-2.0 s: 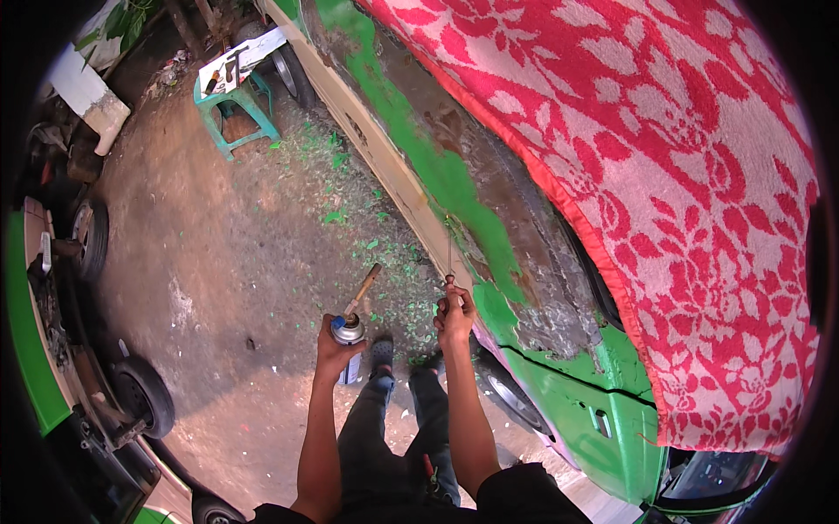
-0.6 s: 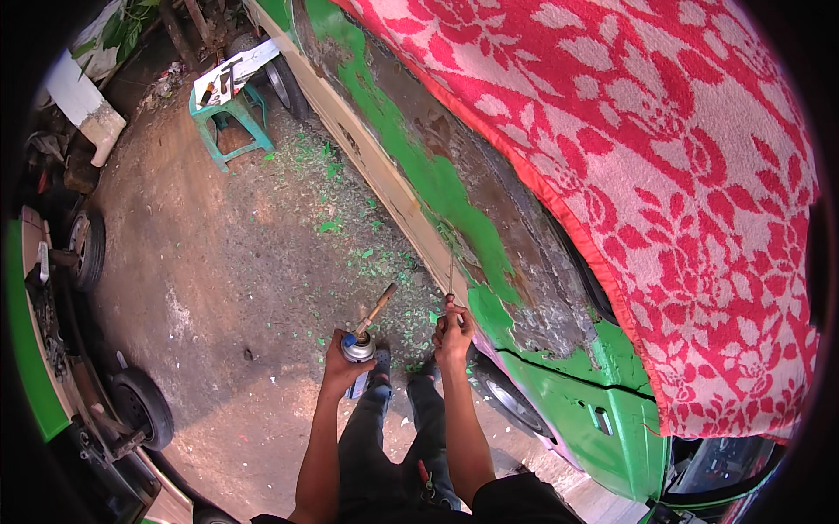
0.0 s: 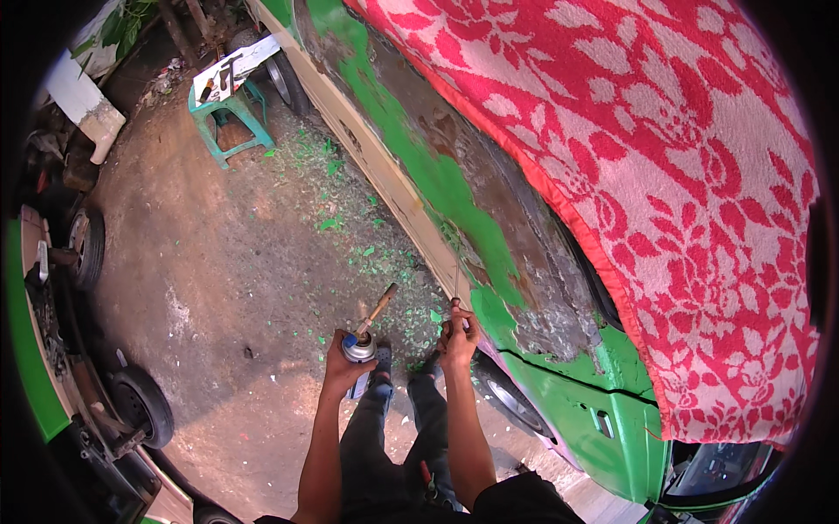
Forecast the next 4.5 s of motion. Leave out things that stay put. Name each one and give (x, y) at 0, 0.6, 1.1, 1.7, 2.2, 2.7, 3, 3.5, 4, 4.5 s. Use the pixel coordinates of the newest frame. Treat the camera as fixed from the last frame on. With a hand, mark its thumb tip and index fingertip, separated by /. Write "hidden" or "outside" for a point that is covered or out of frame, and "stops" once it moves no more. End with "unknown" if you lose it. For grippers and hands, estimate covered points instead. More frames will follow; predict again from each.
gas canister with blowtorch head: (359, 347) (363, 344) (365, 335) (367, 337) (366, 331) (365, 332) (366, 334) (364, 343) (370, 355) (378, 379)
red-handled screwdriver: (455, 301) (452, 295) (454, 299) (454, 301) (448, 292) (452, 298) (457, 296) (447, 291) (446, 279) (468, 316)
left hand: (378, 362)/(357, 340) (380, 361)/(359, 337) (381, 354)/(360, 331) (382, 354)/(362, 331) (383, 349)/(362, 328) (383, 350)/(362, 328) (382, 352)/(362, 331) (381, 360)/(360, 338) (386, 372)/(366, 349) (401, 398)/(377, 373)
right hand: (454, 303)/(453, 311) (453, 304)/(452, 310) (455, 306)/(453, 315) (452, 308)/(449, 316) (450, 303)/(449, 311) (453, 304)/(451, 312) (457, 302)/(458, 310) (448, 297)/(447, 305) (448, 283)/(448, 293) (469, 319)/(470, 327)

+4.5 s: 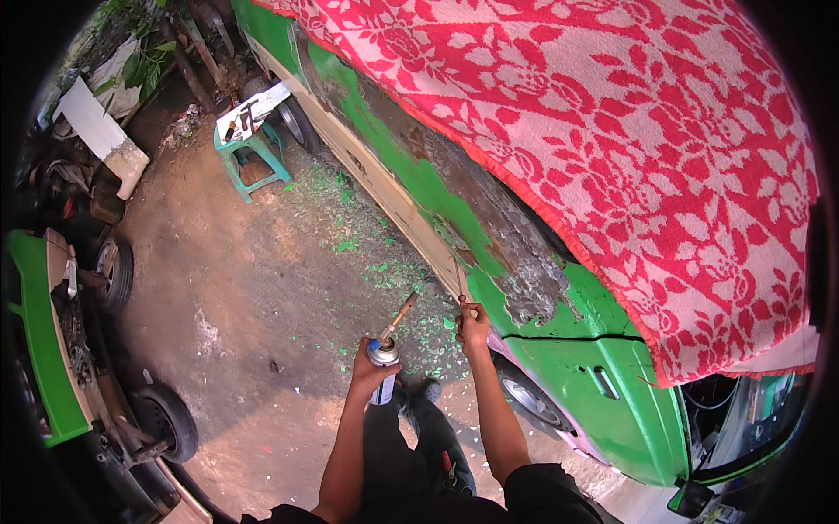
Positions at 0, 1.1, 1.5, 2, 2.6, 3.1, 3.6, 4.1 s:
gas canister with blowtorch head: (383, 351) (362, 304) (369, 305) (369, 301) (368, 299) (368, 303) (378, 299) (397, 290)
red-handled screwdriver: (461, 299) (453, 255) (454, 238) (442, 219) (445, 220) (445, 221) (455, 323) (462, 317)
left hand: (404, 367)/(383, 347) (376, 318)/(361, 297) (383, 323)/(367, 301) (383, 316)/(368, 296) (380, 314)/(365, 295) (381, 317)/(367, 298) (390, 316)/(377, 296) (410, 305)/(396, 288)
right hand: (462, 301)/(464, 309) (456, 258)/(458, 258) (460, 239)/(463, 240) (453, 228)/(453, 230) (457, 236)/(456, 235) (455, 235)/(456, 236) (457, 328)/(462, 335) (463, 325)/(460, 332)

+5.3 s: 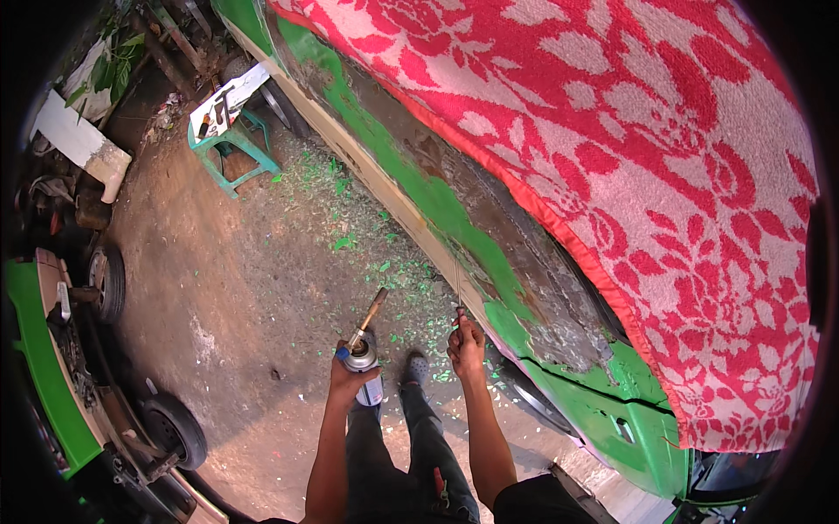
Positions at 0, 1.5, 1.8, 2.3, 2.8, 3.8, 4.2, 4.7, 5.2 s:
red-handled screwdriver: (460, 309) (448, 291) stops
right hand: (464, 314)/(455, 323) (451, 304)/(445, 311) (449, 300)/(445, 309) stops

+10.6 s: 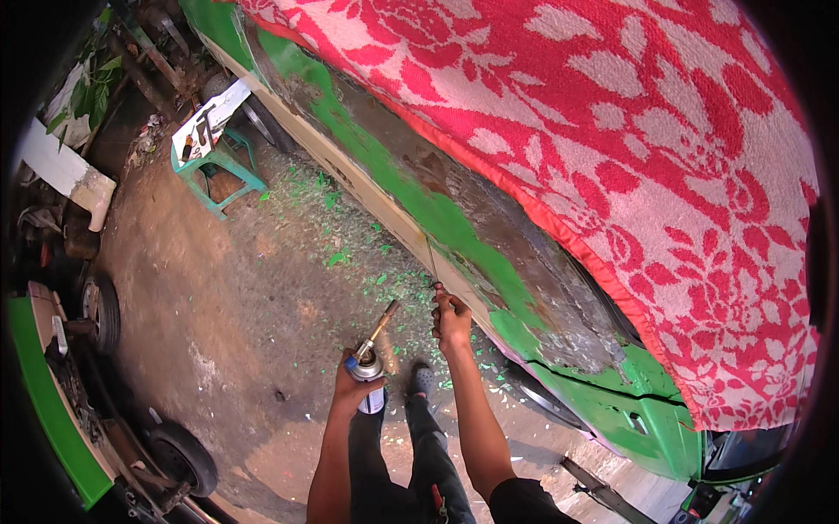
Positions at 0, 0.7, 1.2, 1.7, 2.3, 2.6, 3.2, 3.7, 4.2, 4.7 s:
gas canister with blowtorch head: (364, 364) (396, 338) (391, 338) (391, 344) (384, 345) (385, 345) (386, 344) (397, 338) (399, 340) (390, 345)
red-handled screwdriver: (438, 284) (472, 328) (458, 317) (454, 311) (457, 322) (456, 322) (451, 315) (455, 313) (453, 317) (458, 325)
left hand: (381, 383)/(361, 359) (412, 353)/(402, 335) (410, 353)/(400, 335) (406, 358)/(399, 341) (403, 360)/(393, 340) (404, 360)/(392, 339) (402, 360)/(390, 338) (412, 356)/(401, 331) (416, 358)/(402, 333) (408, 362)/(393, 339)
right hand: (436, 294)/(434, 304) (478, 339)/(470, 345) (463, 327)/(455, 334) (458, 321)/(450, 328) (459, 328)/(450, 334) (457, 327)/(448, 334) (455, 324)/(447, 332) (455, 323)/(448, 332) (457, 328)/(450, 333) (459, 333)/(452, 339)

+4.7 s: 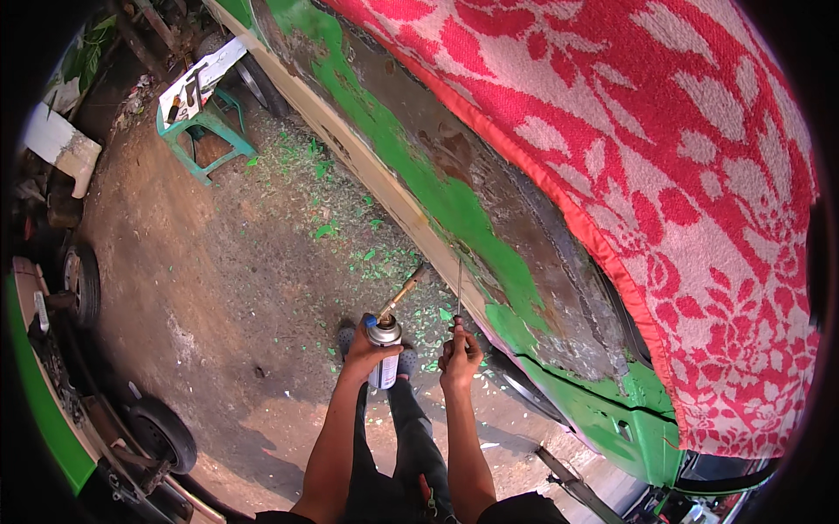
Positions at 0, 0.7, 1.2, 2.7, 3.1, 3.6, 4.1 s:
gas canister with blowtorch head: (384, 333) (362, 340) (359, 343) (359, 341) (358, 343) (382, 324) (366, 335)
red-handled screwdriver: (458, 317) (460, 315) (449, 303) (451, 304) (455, 309) (472, 325) (458, 293)
left hand: (403, 352)/(387, 326) (385, 359)/(369, 331) (381, 362)/(363, 335) (381, 361)/(364, 332) (380, 362)/(363, 334) (399, 343)/(386, 321) (384, 353)/(372, 330)
right hand: (459, 325)/(451, 331) (465, 322)/(455, 326) (457, 314)/(447, 319) (454, 313)/(447, 319) (456, 316)/(449, 322) (475, 334)/(467, 339) (463, 305)/(457, 311)

